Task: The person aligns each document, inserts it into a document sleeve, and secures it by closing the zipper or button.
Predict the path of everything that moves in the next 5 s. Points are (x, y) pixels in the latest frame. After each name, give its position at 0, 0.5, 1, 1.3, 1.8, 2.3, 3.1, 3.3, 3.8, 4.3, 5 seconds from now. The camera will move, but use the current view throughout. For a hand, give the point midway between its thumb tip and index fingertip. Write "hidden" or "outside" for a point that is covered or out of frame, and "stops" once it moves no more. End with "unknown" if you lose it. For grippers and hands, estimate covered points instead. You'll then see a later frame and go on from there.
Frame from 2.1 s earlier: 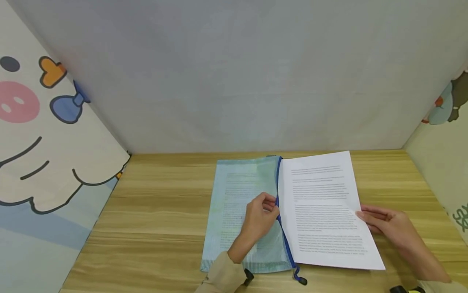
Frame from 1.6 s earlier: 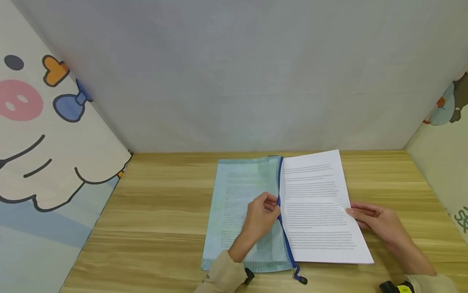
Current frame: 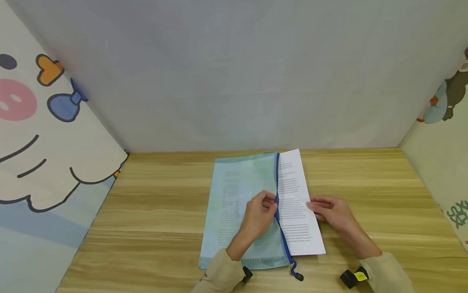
white printed paper sheet: (275, 206) (265, 206) (256, 205) (252, 205) (248, 207) (246, 207) hidden hidden hidden hidden hidden
left hand: (271, 198) (272, 198) (271, 196) (270, 196) (270, 196) (270, 196) (273, 197) (274, 198) (276, 201) (275, 204) (279, 226)
right hand: (301, 197) (292, 196) (283, 196) (279, 195) (272, 197) (270, 199) (275, 198) (278, 198) (282, 201) (284, 206) (290, 226)

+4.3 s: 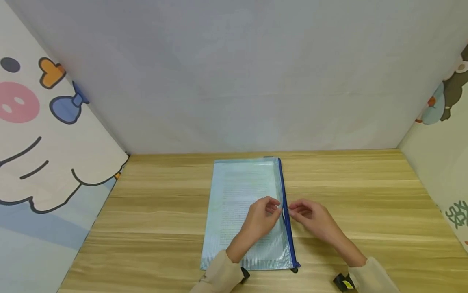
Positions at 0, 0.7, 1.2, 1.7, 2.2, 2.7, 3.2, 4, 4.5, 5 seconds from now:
left hand: (275, 204) (279, 226) (285, 249) (284, 255) (284, 254) (285, 256) (283, 252) (279, 246) stops
right hand: (284, 206) (290, 227) (290, 249) (290, 261) (288, 259) (290, 260) (289, 255) (286, 242) (286, 238) (286, 232)

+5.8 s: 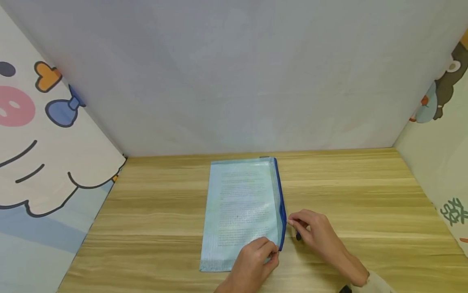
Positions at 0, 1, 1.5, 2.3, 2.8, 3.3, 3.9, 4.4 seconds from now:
right hand: (283, 217) (280, 199) (279, 191) (278, 178) (277, 171) (277, 162) (277, 155) (276, 155)

